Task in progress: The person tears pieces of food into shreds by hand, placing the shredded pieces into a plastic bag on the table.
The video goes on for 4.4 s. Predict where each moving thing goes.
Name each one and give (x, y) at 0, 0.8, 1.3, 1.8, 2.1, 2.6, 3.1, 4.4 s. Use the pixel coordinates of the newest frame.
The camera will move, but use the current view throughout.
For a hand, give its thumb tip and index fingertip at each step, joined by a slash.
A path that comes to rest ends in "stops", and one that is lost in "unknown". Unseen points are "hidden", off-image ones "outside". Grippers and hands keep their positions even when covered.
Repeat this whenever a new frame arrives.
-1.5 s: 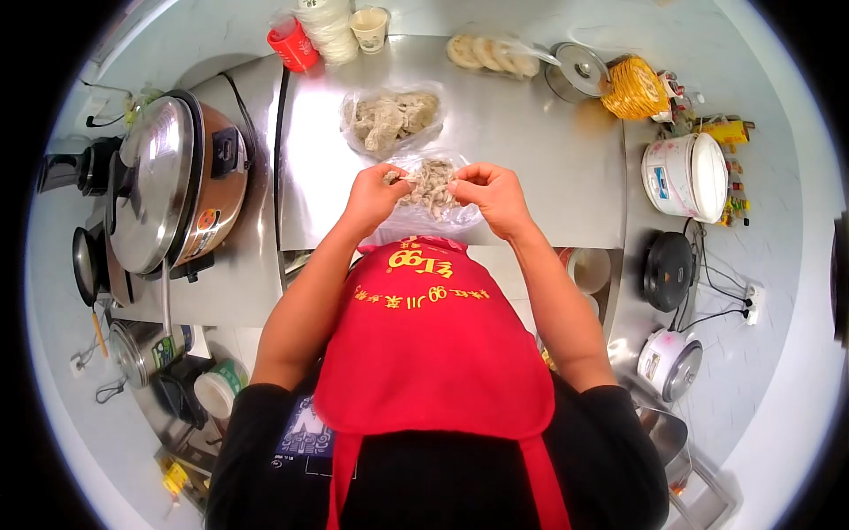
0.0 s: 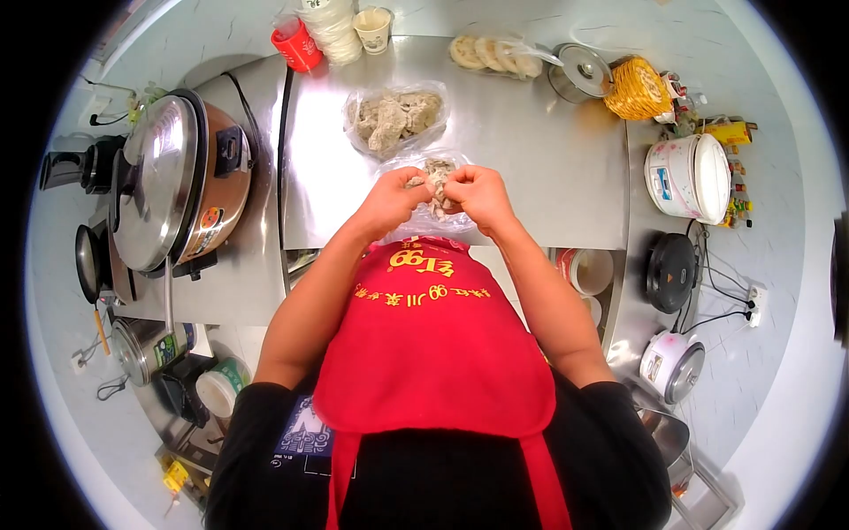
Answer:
small piece of pale cooked meat: (430, 184) (423, 191) (432, 175) (433, 178) (415, 159) (426, 168) (403, 152) (430, 174)
left hand: (433, 189)/(432, 189) (427, 163)/(443, 163) (430, 180)/(432, 183) (433, 184)/(435, 181) (423, 165)/(427, 164) (432, 176)/(432, 169) (415, 156)/(414, 150) (432, 178)/(432, 173)

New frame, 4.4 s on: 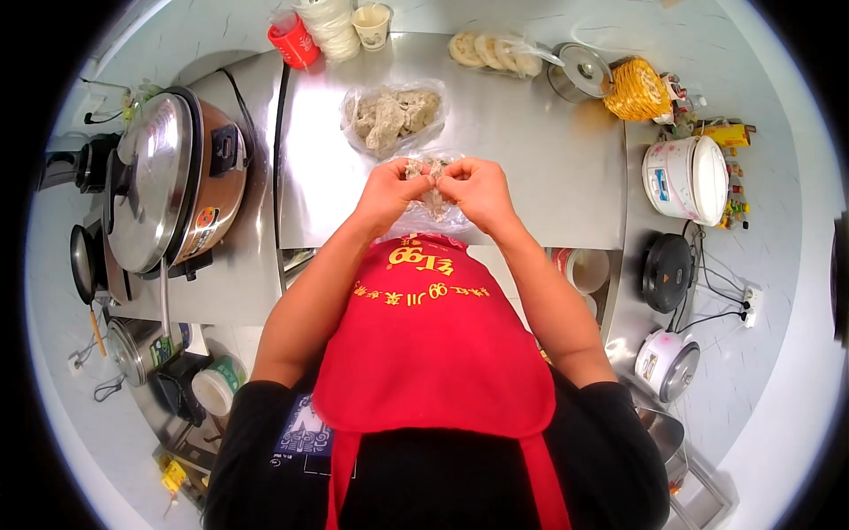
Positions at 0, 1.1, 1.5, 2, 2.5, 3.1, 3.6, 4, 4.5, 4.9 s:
small piece of pale cooked meat: (430, 175) (419, 172) (401, 158) (415, 169) (409, 160) (426, 182) (415, 171) (430, 182) (431, 176) (402, 174)
left hand: (431, 180)/(432, 175) (430, 173)/(434, 159) (409, 161)/(406, 148) (417, 168)/(414, 138) (414, 175)/(410, 155) (423, 186)/(419, 181) (413, 178)/(412, 175) (420, 177)/(417, 180) (428, 185)/(427, 188) (406, 177)/(405, 175)
right hand: (441, 181)/(443, 181) (442, 177)/(438, 169) (456, 185)/(453, 179) (427, 193)/(423, 179) (448, 181)/(448, 169) (431, 186)/(432, 186) (450, 184)/(449, 181) (445, 188)/(448, 181) (435, 183)/(438, 179) (459, 192)/(463, 186)

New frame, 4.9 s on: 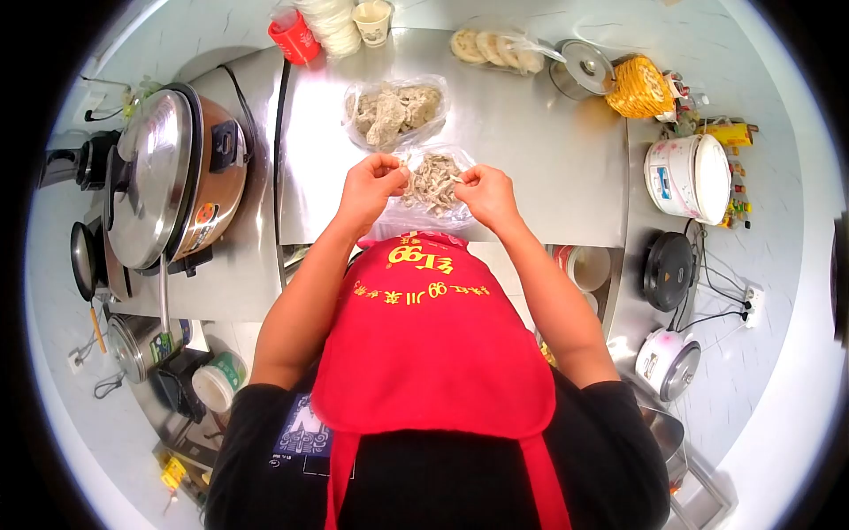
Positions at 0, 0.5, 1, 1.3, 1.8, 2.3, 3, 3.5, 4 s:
large chunk of pale cooked meat: (387, 117) (387, 117) (387, 117) (387, 117) (387, 105) (424, 144) (435, 165) (432, 172) (408, 144)
clear plastic bag of shredded meat: (430, 193) (423, 183) (418, 185) (418, 180) (426, 207) stops
left hand: (407, 172)/(405, 171) (378, 191)/(356, 176) (354, 193)/(351, 194) (368, 181)/(363, 189) (398, 191)/(395, 183) (410, 148)/(403, 140) (427, 176)/(421, 164) (424, 173)/(416, 163) (405, 155)/(393, 145)
right hand: (460, 187)/(464, 182) (440, 193)/(442, 176) (439, 196)/(438, 179) (425, 182)/(424, 180) (373, 120)/(399, 106) (427, 151)/(422, 150) (438, 170)/(439, 165) (444, 165)/(443, 161) (441, 178)/(439, 162)

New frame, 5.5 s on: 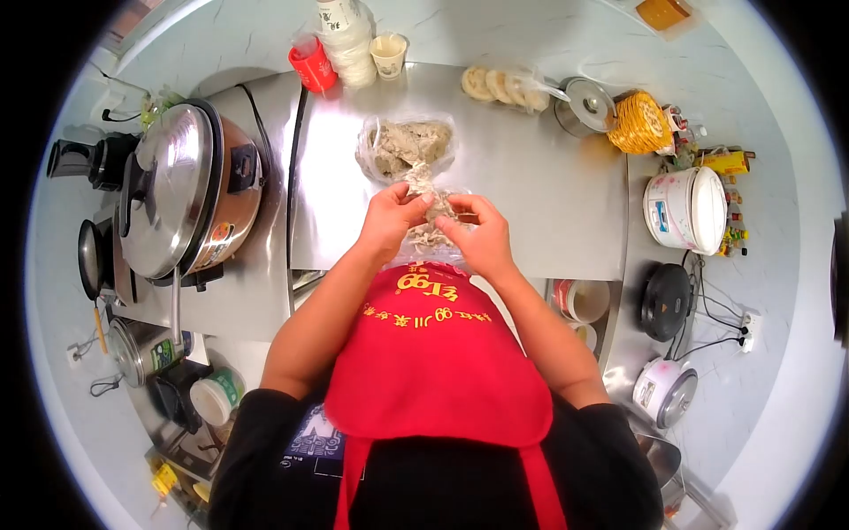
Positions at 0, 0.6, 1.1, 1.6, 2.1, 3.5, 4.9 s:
large chunk of pale cooked meat: (426, 196) (430, 205) (437, 213) (420, 197) (434, 205) (421, 202) (393, 192)
left hand: (430, 196)/(429, 192) (440, 202)/(440, 197) (426, 202)/(423, 198) (426, 201)/(426, 178) (448, 215)/(447, 206) (433, 205)/(432, 204) (406, 196)/(411, 191)
right hand: (444, 222)/(449, 202) (442, 208)/(443, 206) (463, 210)/(462, 205) (474, 203)/(470, 197) (452, 215)/(452, 213) (448, 214)/(446, 206) (467, 226)/(467, 220)

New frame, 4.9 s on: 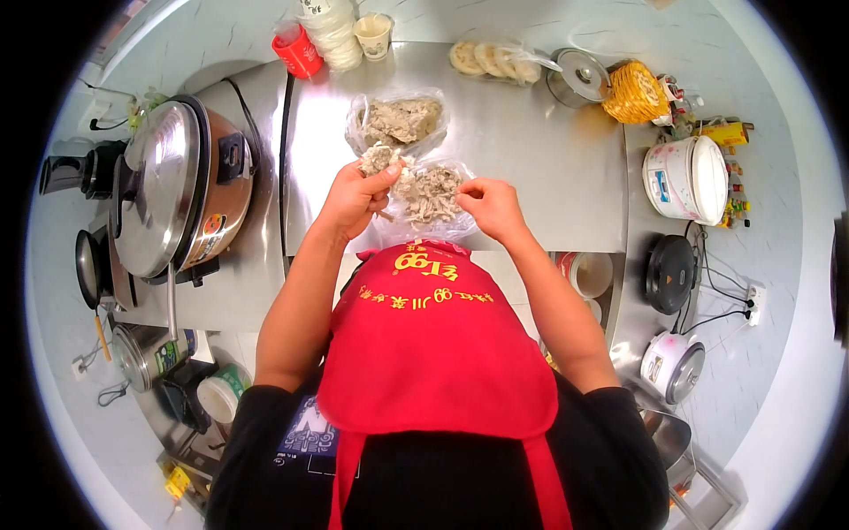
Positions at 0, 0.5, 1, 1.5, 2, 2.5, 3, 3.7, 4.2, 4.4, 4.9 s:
large chunk of pale cooked meat: (382, 164) (397, 167) (388, 154) (416, 168) (400, 154) (417, 170) (401, 167) (414, 180) (419, 173) (403, 171) (419, 184)
left hand: (396, 168)/(400, 163) (410, 173)/(414, 172) (405, 159)/(401, 158) (436, 175)/(434, 169) (419, 164)/(416, 161) (432, 181)/(432, 175) (425, 181)/(423, 178) (425, 192)/(423, 186) (433, 189)/(433, 184) (424, 184)/(420, 184) (415, 165)/(436, 180)
right hand: (462, 197)/(461, 192) (430, 186)/(428, 175) (447, 206)/(445, 178) (433, 180)/(438, 181) (454, 195)/(453, 188) (434, 183)/(436, 181) (456, 181)/(455, 179) (446, 189)/(444, 182) (436, 182)/(439, 183) (452, 187)/(453, 186) (431, 185)/(432, 175)

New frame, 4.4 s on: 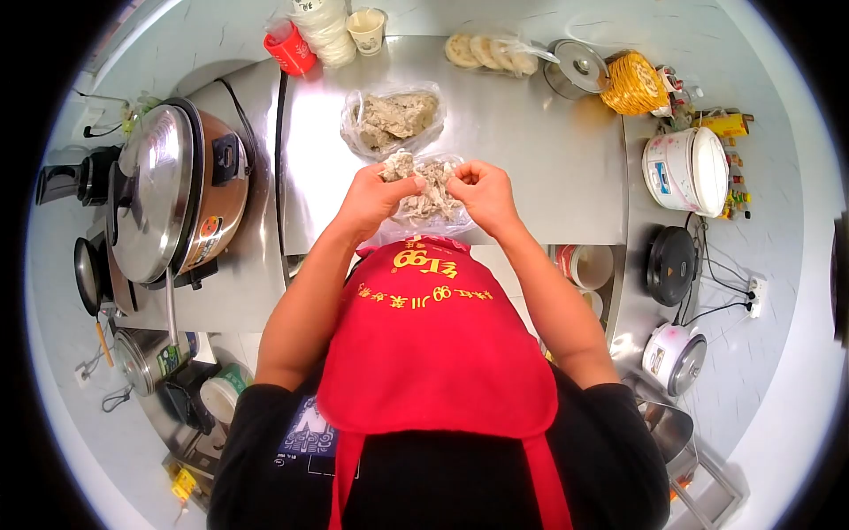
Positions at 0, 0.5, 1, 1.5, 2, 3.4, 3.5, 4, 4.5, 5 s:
large chunk of pale cooked meat: (399, 168) (416, 180) (401, 194) (424, 174) (404, 178) (419, 176) (424, 174) (421, 162) (397, 150) (444, 185)
left hand: (421, 181)/(417, 181) (412, 162)/(433, 176) (419, 180)/(425, 193) (433, 182)/(435, 184) (417, 182)/(422, 182) (410, 150)/(429, 143) (412, 149)/(429, 142) (432, 166)/(427, 171) (397, 145)/(409, 152) (447, 195)/(445, 186)
right hand: (450, 183)/(451, 181) (428, 181)/(429, 171) (451, 163)/(451, 161) (443, 180)/(441, 176) (456, 183)/(456, 180) (435, 184)/(435, 174) (437, 176)/(442, 164) (432, 171)/(435, 172) (459, 177)/(461, 177) (472, 170)/(467, 173)

